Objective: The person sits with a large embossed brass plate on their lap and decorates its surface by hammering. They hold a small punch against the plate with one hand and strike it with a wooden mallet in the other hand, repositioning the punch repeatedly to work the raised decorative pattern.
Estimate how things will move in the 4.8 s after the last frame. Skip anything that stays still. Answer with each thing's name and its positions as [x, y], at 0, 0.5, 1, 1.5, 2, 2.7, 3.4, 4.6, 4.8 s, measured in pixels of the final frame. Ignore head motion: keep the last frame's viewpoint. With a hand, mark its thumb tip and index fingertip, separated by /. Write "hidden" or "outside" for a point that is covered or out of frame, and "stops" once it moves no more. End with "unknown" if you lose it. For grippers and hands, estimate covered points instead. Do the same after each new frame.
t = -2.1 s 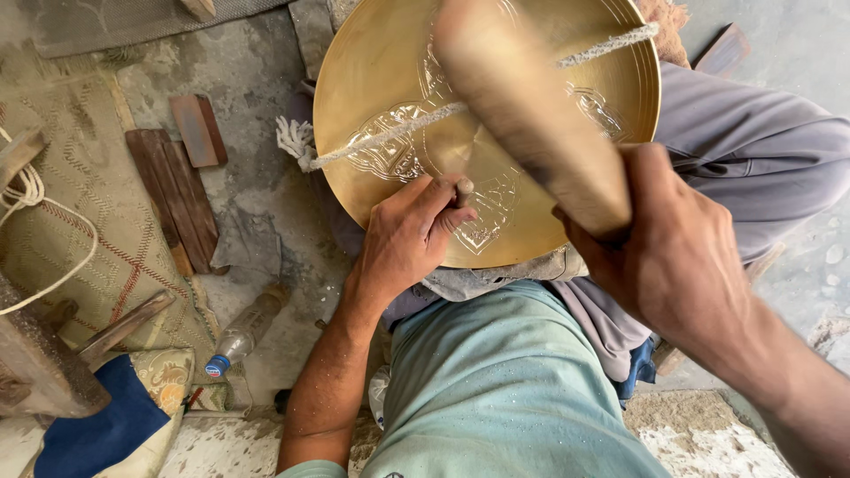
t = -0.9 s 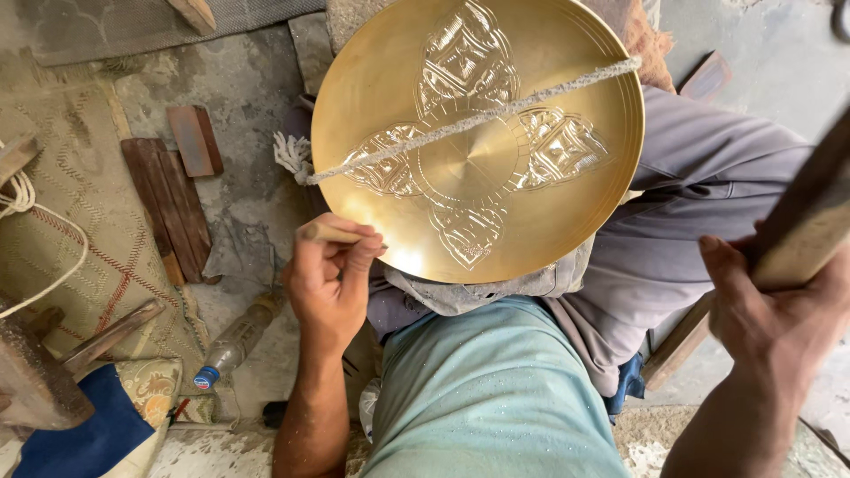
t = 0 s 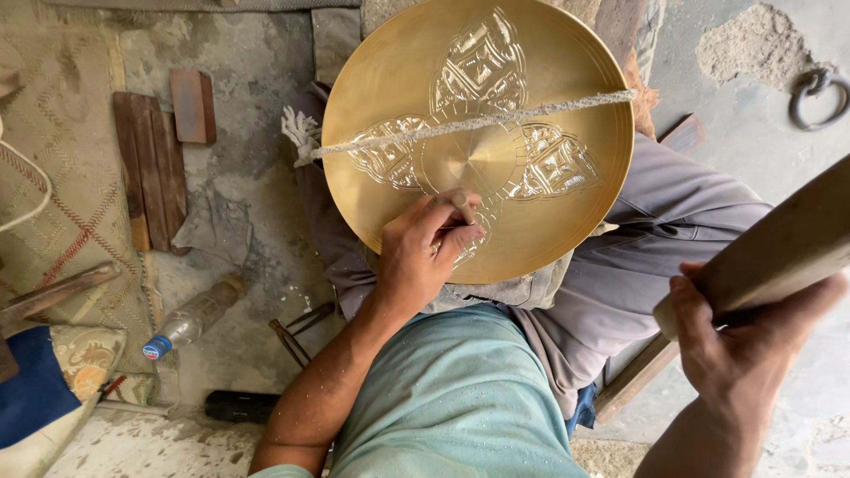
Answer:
wooden mallet: [777, 250] [644, 170] [689, 138] [729, 111] [718, 124] [723, 119] [732, 122] [630, 185] [638, 187]
small metal punch: [464, 208] [476, 212] [479, 205] [481, 207] [482, 205] [484, 207] [483, 208] [486, 214] [487, 214]
right hand: [691, 283]/[767, 252] [682, 223]/[726, 158] [681, 202]/[716, 121] [694, 218]/[704, 134] [688, 230]/[686, 153] [677, 216]/[697, 144] [668, 224]/[705, 159] [675, 222]/[684, 173] [678, 235]/[690, 172]

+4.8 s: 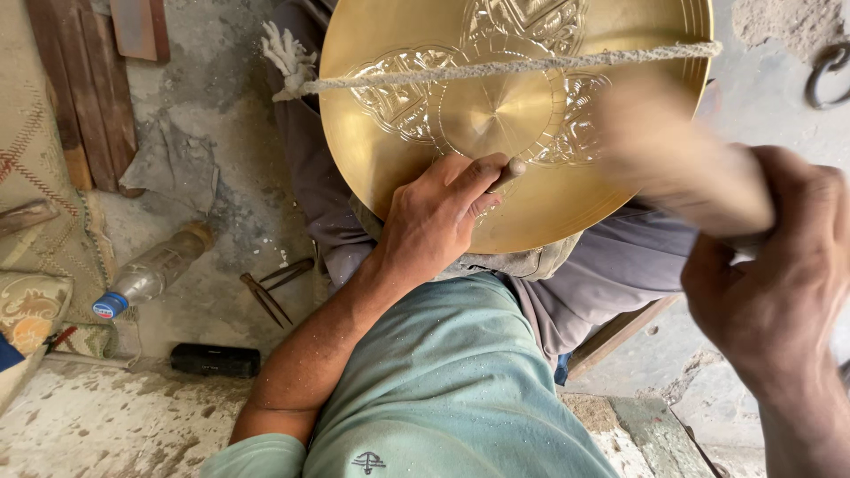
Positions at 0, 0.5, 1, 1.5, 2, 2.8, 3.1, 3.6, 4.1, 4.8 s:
wooden mallet: [688, 159] [625, 190] [666, 191] [796, 160] [756, 142] [621, 167] [630, 160] [668, 158] [608, 183] [664, 138]
small metal punch: [507, 175] [502, 182] [476, 159] [499, 175] [498, 173] [491, 181] [493, 170] [491, 170] [490, 177] [471, 160]
left hand: [498, 196]/[508, 158] [495, 200]/[507, 159] [490, 187]/[484, 159] [502, 195]/[496, 168] [503, 194]/[492, 172] [500, 192]/[492, 168] [497, 188]/[489, 164] [496, 187]/[491, 163] [495, 187]/[490, 165] [485, 175]/[479, 145]
right hand: [720, 216]/[758, 148] [729, 239]/[737, 180] [717, 244]/[746, 185] [714, 214]/[757, 175] [735, 195]/[734, 148] [739, 193]/[760, 123] [744, 204]/[741, 127] [714, 210]/[757, 146] [724, 235]/[728, 167] [726, 206]/[758, 139]

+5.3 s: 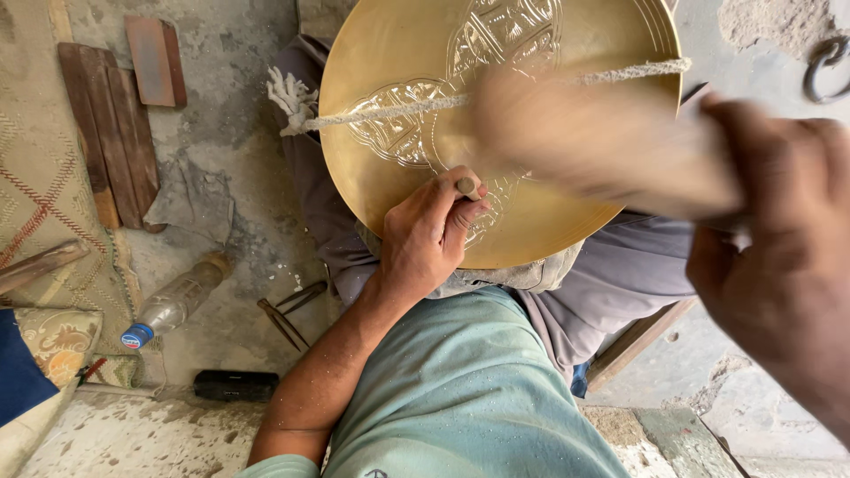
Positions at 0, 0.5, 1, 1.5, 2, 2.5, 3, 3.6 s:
wooden mallet: [614, 146] [585, 174] [600, 161] [649, 131] [602, 187] [632, 187] [708, 136] [661, 134]
small metal punch: [467, 190] [470, 191] [469, 182] [472, 181] [462, 177] [450, 172] [474, 175] [478, 171]
left hand: [483, 200]/[472, 185] [484, 196]/[472, 181] [481, 194]/[472, 175] [481, 194]/[473, 170] [477, 191]/[473, 159] [468, 182]/[462, 158] [482, 192]/[473, 175] [485, 187]/[477, 160]
right hand: [715, 207]/[711, 119] [724, 201]/[692, 114] [731, 204]/[701, 113] [742, 226]/[713, 122] [721, 217]/[702, 139] [705, 232]/[726, 148] [711, 211]/[707, 151] [721, 193]/[730, 117]

